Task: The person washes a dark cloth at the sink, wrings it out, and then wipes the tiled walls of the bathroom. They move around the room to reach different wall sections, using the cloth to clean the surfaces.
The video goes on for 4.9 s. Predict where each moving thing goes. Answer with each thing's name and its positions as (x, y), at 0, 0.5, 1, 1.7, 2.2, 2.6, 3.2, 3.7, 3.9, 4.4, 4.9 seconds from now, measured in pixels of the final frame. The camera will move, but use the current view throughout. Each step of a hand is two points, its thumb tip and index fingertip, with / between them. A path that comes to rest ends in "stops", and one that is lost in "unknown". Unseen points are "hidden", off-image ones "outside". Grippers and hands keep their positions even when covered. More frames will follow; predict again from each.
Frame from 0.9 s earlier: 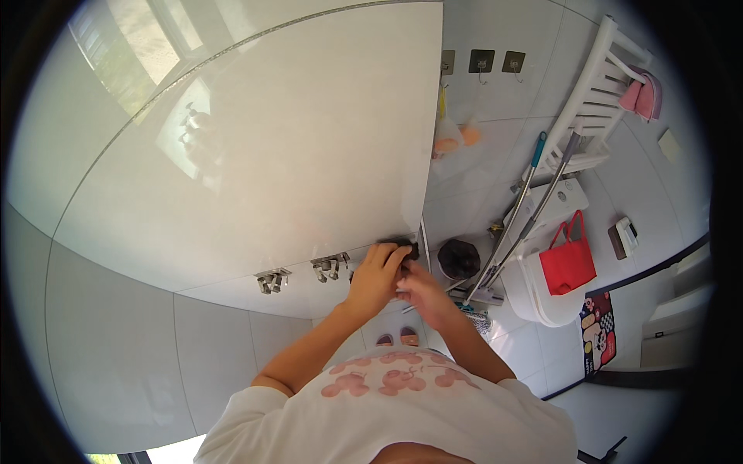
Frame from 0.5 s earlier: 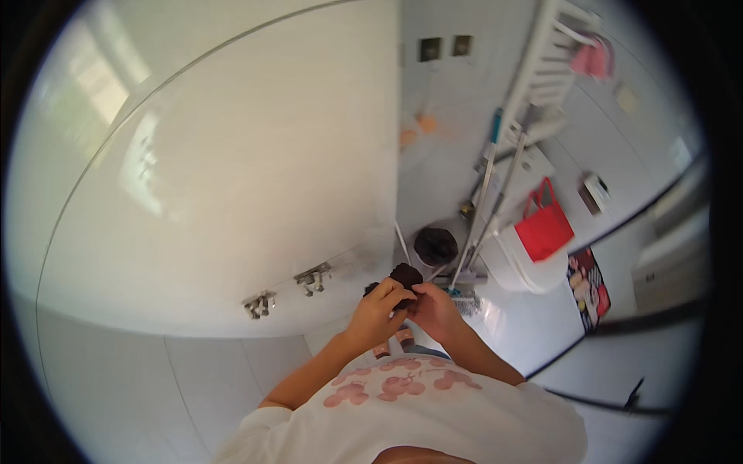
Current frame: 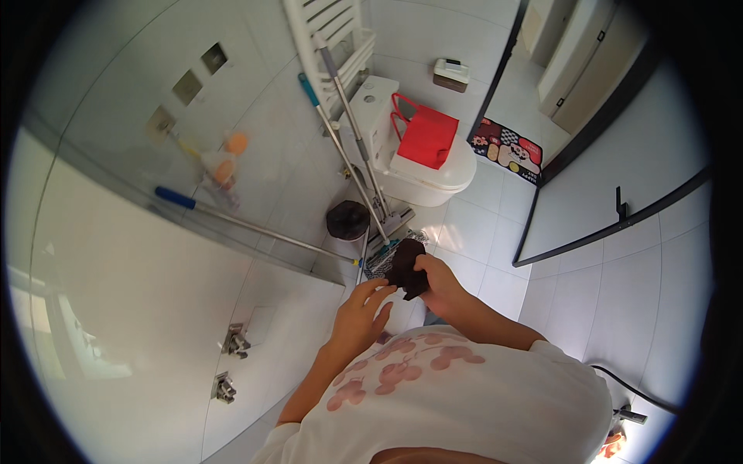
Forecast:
dark brown cloth: (407, 268) (526, 222) (562, 203) (591, 139) (587, 104) (584, 93) (565, 55) (538, 33) (533, 30) (514, 21) (503, 19)
squeegee with blue handle: hidden hidden hidden hidden hidden (449, 25) (449, 25) (442, 29) (436, 33) (445, 26) (501, 21)
left hand: (391, 306)/(393, 289) (497, 245)/(503, 228) (506, 208)/(507, 199) (556, 109)/(557, 107) (554, 82)/(554, 78) (541, 55)/(539, 53) (503, 23)/(504, 24) (439, 33)/(437, 34) (429, 33)/(430, 38) (440, 28)/(443, 34) (503, 31)/(502, 32)
right hand: (414, 266)/(407, 261) (538, 221)/(529, 216) (573, 203)/(566, 198) (598, 141)/(594, 138) (594, 109)/(590, 107) (587, 91)/(584, 90) (569, 53)/(565, 53) (545, 33)/(541, 32) (536, 28)/(532, 28) (520, 20)/(515, 20) (508, 17)/(502, 18)

